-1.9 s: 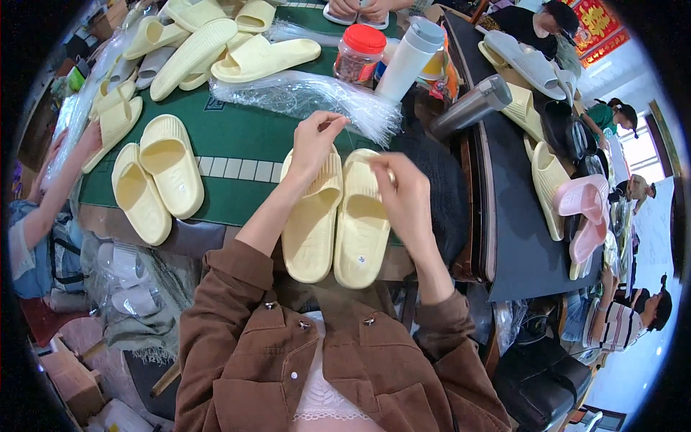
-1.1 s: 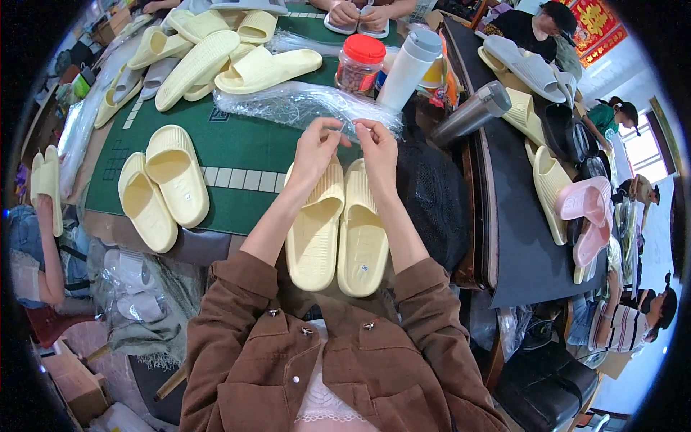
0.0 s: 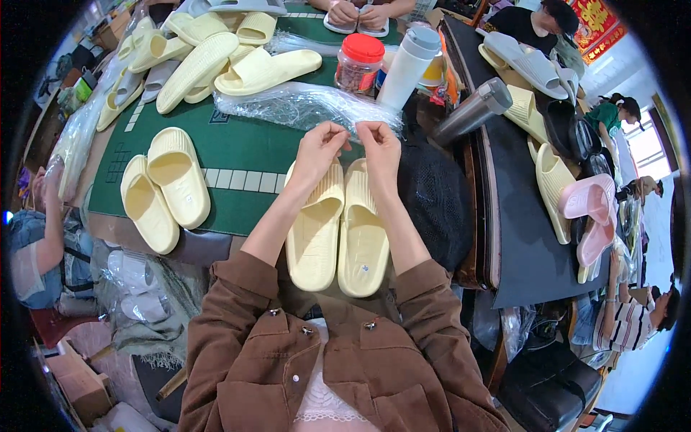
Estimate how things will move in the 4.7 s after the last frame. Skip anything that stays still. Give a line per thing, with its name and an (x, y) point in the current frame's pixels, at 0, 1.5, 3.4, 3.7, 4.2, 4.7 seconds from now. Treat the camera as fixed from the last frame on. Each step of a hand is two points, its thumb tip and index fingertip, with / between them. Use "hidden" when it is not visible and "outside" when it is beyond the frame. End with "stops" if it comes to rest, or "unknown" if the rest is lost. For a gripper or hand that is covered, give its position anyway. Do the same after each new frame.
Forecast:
pale yellow slipper: (315, 225) (315, 225) (315, 225) (315, 225) (315, 225) (312, 207)
pink slipper: (585, 199) (585, 199) (585, 198) (585, 198) (612, 247) (536, 252)
pink slipper with size sticker: (596, 237) (596, 237) (604, 232) (607, 224) (634, 238) (562, 218)
left hand: (345, 134)/(347, 137) (345, 137)/(346, 138) (342, 139)/(346, 141) (344, 141)/(348, 143) (364, 134)/(365, 131) (359, 257)/(364, 221)
right hand: (360, 124)/(358, 125) (353, 129)/(346, 131) (591, 234)/(589, 228) (595, 214)/(603, 204) (619, 252)/(620, 248) (553, 251)/(562, 232)

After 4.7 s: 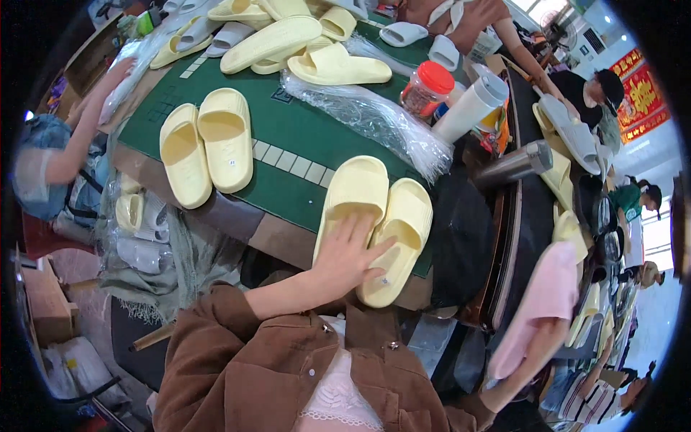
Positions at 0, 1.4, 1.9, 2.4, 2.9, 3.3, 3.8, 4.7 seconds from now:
pale yellow slipper: (351, 211) (165, 129) stops
pale yellow slipper with size sticker: (397, 240) (205, 130) (200, 136) stops
pink slipper: (537, 308) (486, 263) (333, 196) (331, 193) (326, 210) (328, 210) (336, 216) (338, 217)
pink slipper with size sticker: (568, 283) (541, 231) (392, 199) (382, 207) (394, 222) stops
left hand: (379, 270)/(396, 238) (202, 134)/(205, 115) (309, 191)/(316, 165) (310, 178)/(325, 153) (313, 199)/(314, 171) (314, 200)/(318, 174) (323, 211)/(327, 180) (326, 207)/(335, 181)
right hand: (552, 311)/(563, 296) (500, 289)/(518, 259) (365, 214)/(362, 195) (410, 183)/(414, 172) (511, 127)/(471, 104) (509, 135)/(503, 119) (430, 162)/(434, 160) (440, 175)/(438, 163)

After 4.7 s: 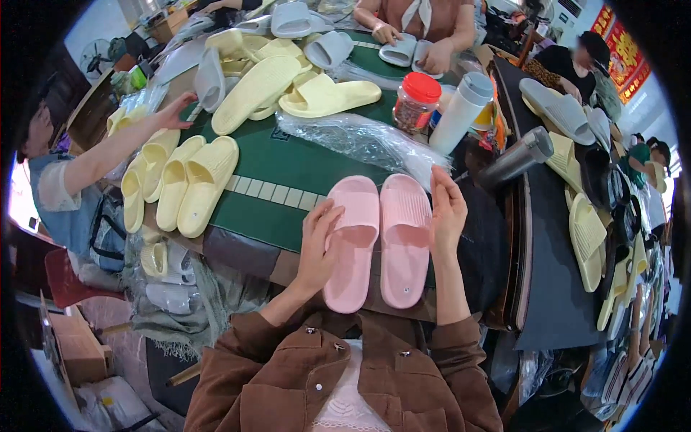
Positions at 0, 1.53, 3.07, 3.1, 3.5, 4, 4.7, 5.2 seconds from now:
left hand: (337, 235)/(340, 209) (326, 241)/(331, 233) (286, 172)/(291, 167) (268, 157)/(274, 155) (187, 118)/(182, 116) (217, 122)/(215, 115) (319, 126)/(317, 104) (242, 182)/(245, 171)
right hand: (441, 184)/(437, 172) (436, 218)/(427, 202) (423, 226)/(408, 216) (423, 225)/(408, 215) (417, 219)/(402, 211) (419, 216)/(405, 207) (411, 202)/(396, 194) (394, 174)/(377, 165)

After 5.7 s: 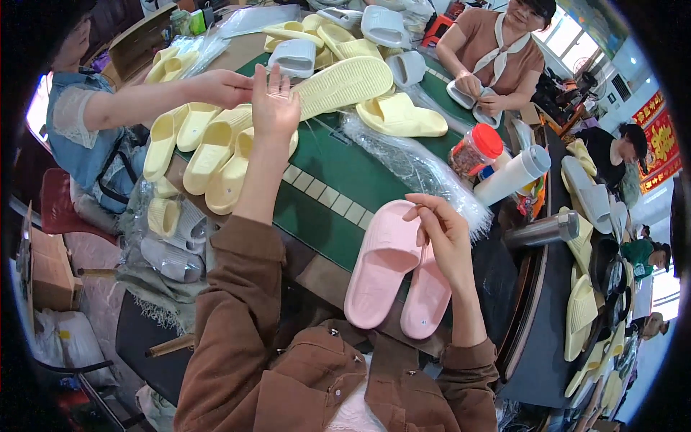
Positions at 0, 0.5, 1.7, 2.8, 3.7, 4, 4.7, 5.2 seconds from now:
small bunch of clear plastic ties: (275, 95) (373, 174) (445, 190) (460, 209) (508, 252) (506, 259) (504, 258) (503, 264)
left hand: (260, 69)/(267, 67) (351, 112)/(373, 129) (416, 140)/(432, 148) (435, 158)/(450, 169) (474, 211)/(474, 209) (480, 244)/(481, 224) (460, 252)/(463, 223) (458, 260)/(461, 230)
right hand: (423, 211)/(410, 198) (421, 204)/(433, 164) (478, 227)/(480, 211) (459, 219)/(462, 212) (471, 201)/(482, 176) (465, 207)/(476, 175) (466, 224)/(468, 213) (464, 239)/(477, 217)

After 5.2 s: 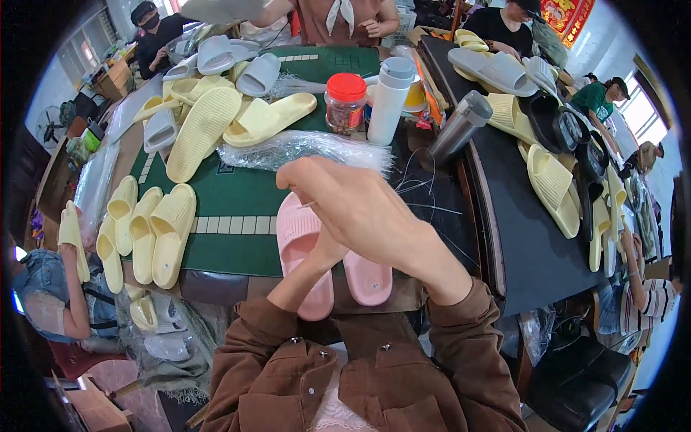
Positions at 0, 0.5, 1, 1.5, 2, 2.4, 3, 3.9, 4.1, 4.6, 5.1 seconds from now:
small bunch of clear plastic ties: (402, 192) (406, 191) (362, 197) (357, 187) (336, 189) (358, 199) (335, 187) (318, 173) (316, 180) (417, 166) (426, 161)
left hand: (370, 212)/(356, 183) (373, 210)/(361, 179) (347, 177)/(359, 179) (321, 167)/(342, 169) (297, 167)/(325, 166) (351, 199)/(364, 187) (247, 168)/(263, 177) (246, 154)/(258, 153) (245, 160)/(256, 159) (374, 169)/(378, 146) (395, 165)/(384, 150)
right hand: (302, 203)/(290, 178) (326, 203)/(325, 194) (341, 188)/(326, 172) (361, 196)/(343, 167) (344, 197)/(343, 176) (344, 204)/(347, 185) (381, 190)/(377, 189) (329, 184)/(323, 148) (308, 186)/(302, 168) (432, 161)/(426, 160) (438, 173)/(433, 172)

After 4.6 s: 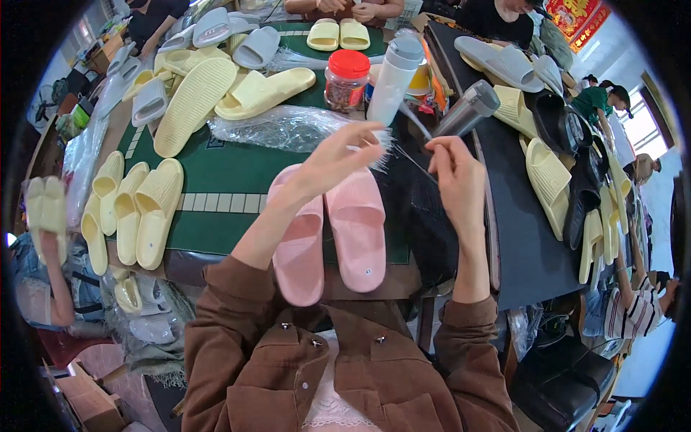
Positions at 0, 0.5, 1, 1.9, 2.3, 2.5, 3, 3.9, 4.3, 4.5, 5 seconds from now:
small bunch of clear plastic ties: (421, 151) (430, 148) (420, 152) (427, 176) (421, 159) (413, 151) (411, 160) (416, 154) (416, 155) (419, 161) (413, 159)
left hand: (377, 151)/(382, 128) (396, 149)/(386, 133) (372, 131)/(368, 125) (349, 112)/(367, 107) (350, 111)/(370, 105) (350, 113)/(371, 106) (366, 123)/(382, 110) (394, 143)/(402, 125) (378, 158)/(393, 141) (358, 142)/(372, 127) (321, 140)/(319, 136)
right hand: (437, 148)/(431, 146) (441, 161)/(435, 160) (430, 163)/(426, 162) (412, 172)/(404, 161) (405, 148)/(399, 137) (395, 139)/(392, 133) (368, 132)/(367, 130) (364, 136)/(362, 130) (338, 132)/(336, 126) (342, 135)/(340, 129) (334, 136)/(330, 136)

